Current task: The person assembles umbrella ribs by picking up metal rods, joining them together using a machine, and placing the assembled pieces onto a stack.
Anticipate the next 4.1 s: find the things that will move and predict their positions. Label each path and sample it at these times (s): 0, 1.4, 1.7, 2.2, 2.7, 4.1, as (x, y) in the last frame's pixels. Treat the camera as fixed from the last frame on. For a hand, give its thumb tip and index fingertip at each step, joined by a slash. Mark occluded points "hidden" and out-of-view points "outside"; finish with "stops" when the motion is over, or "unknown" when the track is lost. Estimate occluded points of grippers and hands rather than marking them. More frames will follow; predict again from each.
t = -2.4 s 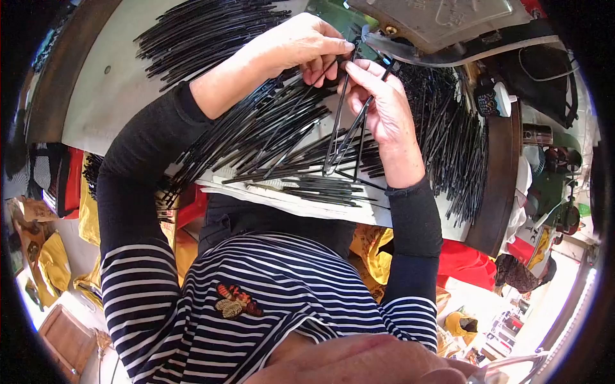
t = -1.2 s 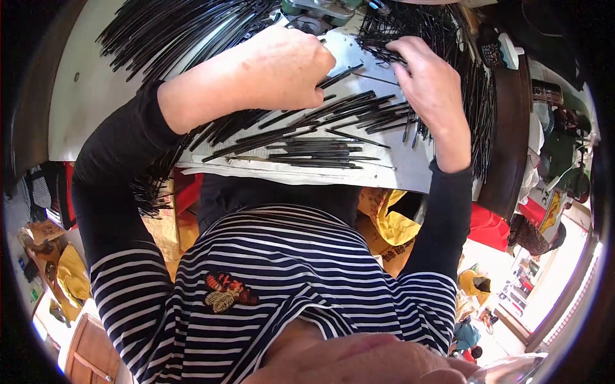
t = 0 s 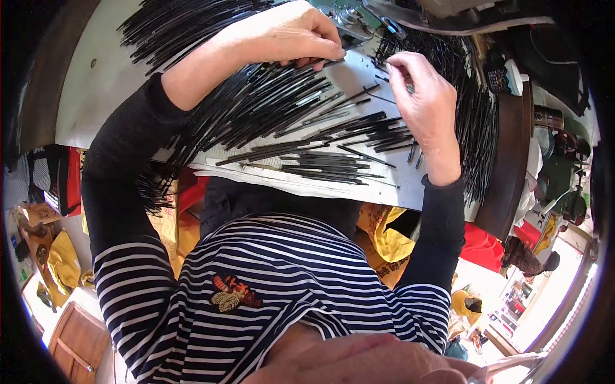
black hinged umbrella rib assembly: (293, 65) (302, 41) (312, 28) (317, 25) (361, 72) (325, 41)
short thin black metal strut: (396, 82) (369, 49) (370, 41) (370, 43) hidden hidden
left hand: (340, 55)/(331, 54) (343, 24)/(336, 29) (341, 17)/(337, 20) (340, 14)/(338, 23) (361, 62)/(350, 65) (349, 15)/(358, 10)
right hand: (396, 68)/(398, 64) (373, 55)/(365, 41) (374, 48)/(366, 34) (375, 46)/(364, 35) (402, 38)/(389, 33) (356, 48)/(340, 41)

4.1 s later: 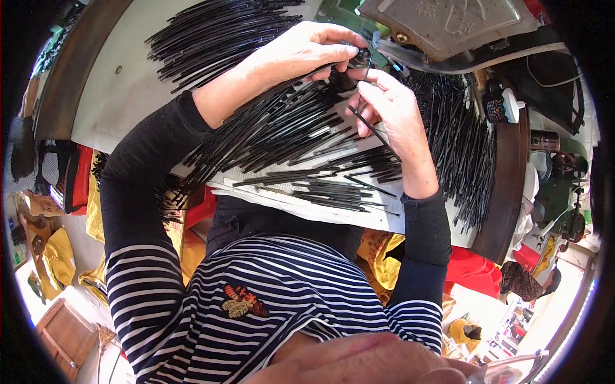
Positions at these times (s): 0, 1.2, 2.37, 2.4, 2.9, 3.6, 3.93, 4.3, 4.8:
black hinged umbrella rib assembly: (336, 77) (340, 71) (339, 79) (339, 79) (364, 50) (370, 50) (375, 51) (357, 90) (363, 127)
left hand: (359, 54)/(367, 48) (357, 52)/(366, 46) (349, 83)/(336, 89) (350, 83)/(336, 89) (347, 41)/(336, 53) (351, 41)/(343, 50) (357, 41)/(345, 51) (360, 87)/(343, 90) (333, 69)/(323, 65)
right hand: (364, 85)/(349, 77) (361, 84)/(350, 77) (380, 83)/(369, 74) (384, 81)/(372, 72) (407, 71)/(397, 65) (409, 70)/(400, 63) (413, 72)/(402, 65) (362, 97)/(364, 85) (357, 115)/(350, 98)

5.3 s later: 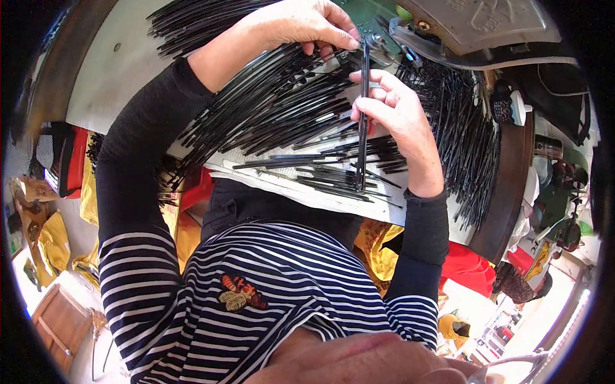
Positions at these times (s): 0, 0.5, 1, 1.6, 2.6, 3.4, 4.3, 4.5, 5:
black hinged umbrella rib assembly: (363, 115) (368, 111) (375, 108) (369, 107) (371, 121) (366, 113) hidden hidden hidden
left hand: (357, 44)/(352, 47) (367, 41)/(369, 37) (379, 35)/(381, 33) (377, 33)/(376, 32) (377, 42)/(374, 48) (380, 40)/(366, 56) (364, 87)/(348, 78) (355, 83)/(352, 74) (331, 79)/(319, 61)
right hand: (362, 100)/(354, 81) (368, 90)/(358, 72) (379, 83)/(368, 66) (376, 80)/(363, 67) (377, 70)/(368, 66) (379, 61)/(369, 59) (490, 114)/(500, 108) (431, 113)/(435, 93) (415, 102)/(415, 94)

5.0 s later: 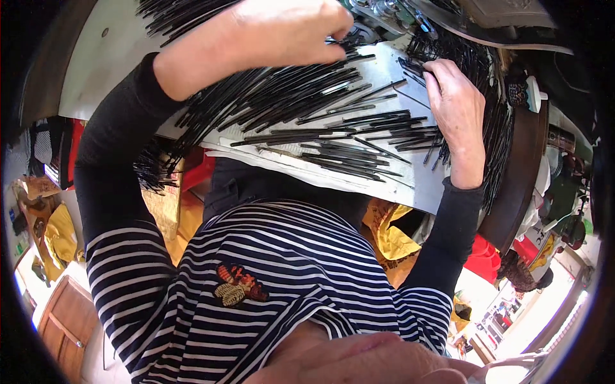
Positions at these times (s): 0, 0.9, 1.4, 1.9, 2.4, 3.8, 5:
black hinged umbrella rib assembly: hidden (329, 42) (344, 36) (341, 29) (347, 17) (390, 26) (437, 65)
short thin black metal strut: hidden (388, 67) (392, 57) (385, 57) (396, 42) hidden hidden
left hand: (339, 46)/(325, 28) (358, 37)/(344, 39) (366, 31)/(353, 31) (370, 21)/(363, 24) (384, 12)/(371, 18) (385, 16)/(386, 21) (299, 1)/outside
right hand: (430, 76)/(430, 68) (391, 62)/(386, 53) (393, 50)/(381, 45) (390, 49)/(374, 46) (400, 36)/(384, 31) (451, 39)/(442, 30) (460, 41)/(446, 31)

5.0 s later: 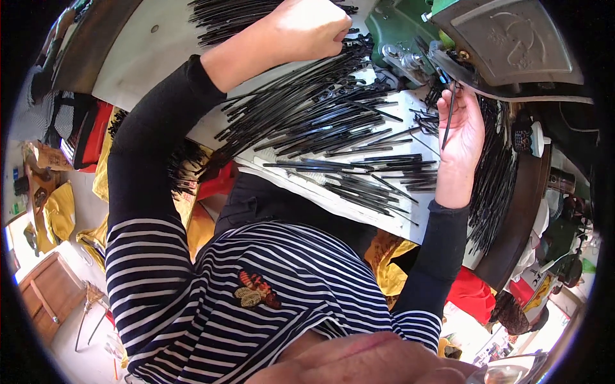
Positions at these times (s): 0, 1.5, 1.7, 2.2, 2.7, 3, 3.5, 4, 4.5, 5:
black hinged umbrella rib assembly: (450, 113) (385, 85) (387, 83) (393, 80) (395, 77) (394, 76) (389, 75) (387, 80) (402, 55) (410, 52)
left hand: (339, 43)/(332, 35) (404, 61)/(406, 52) (405, 60)/(408, 52) (418, 61)/(419, 53) (416, 63)/(417, 52) (416, 63)/(416, 49) (417, 62)/(398, 63) (402, 87)/(381, 90) (401, 50)/(382, 58) (403, 42)/(375, 45)
right hand: (472, 92)/(461, 83) (400, 96)/(387, 89) (399, 94)/(386, 87) (409, 89)/(394, 82) (412, 89)/(395, 83) (409, 88)/(393, 84) (397, 96)/(380, 96) (423, 90)/(415, 82) (462, 87)/(447, 76) (459, 84)/(445, 74)

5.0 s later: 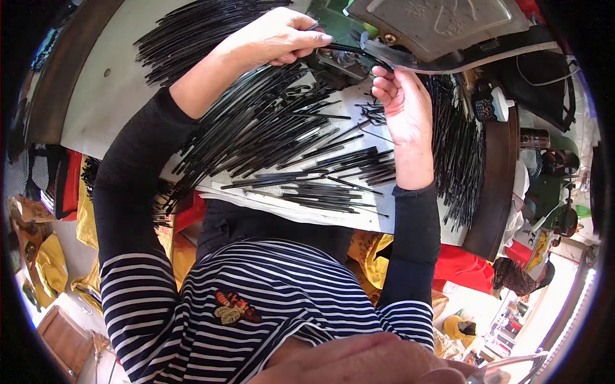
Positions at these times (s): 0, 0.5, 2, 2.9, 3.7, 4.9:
black hinged umbrella rib assembly: (346, 49) (349, 49) (354, 125) (349, 127) (338, 119) (353, 124)
left hand: (336, 41)/(309, 50) (335, 41)/(312, 49) (340, 53)/(337, 54) (343, 55)/(349, 52) (351, 46)/(350, 47) (353, 62)/(349, 73)
right hand: (404, 69)/(388, 63) (402, 69)/(388, 62) (346, 108)/(339, 98) (350, 99)/(342, 84) (346, 91)/(340, 78) (356, 79)/(348, 81)

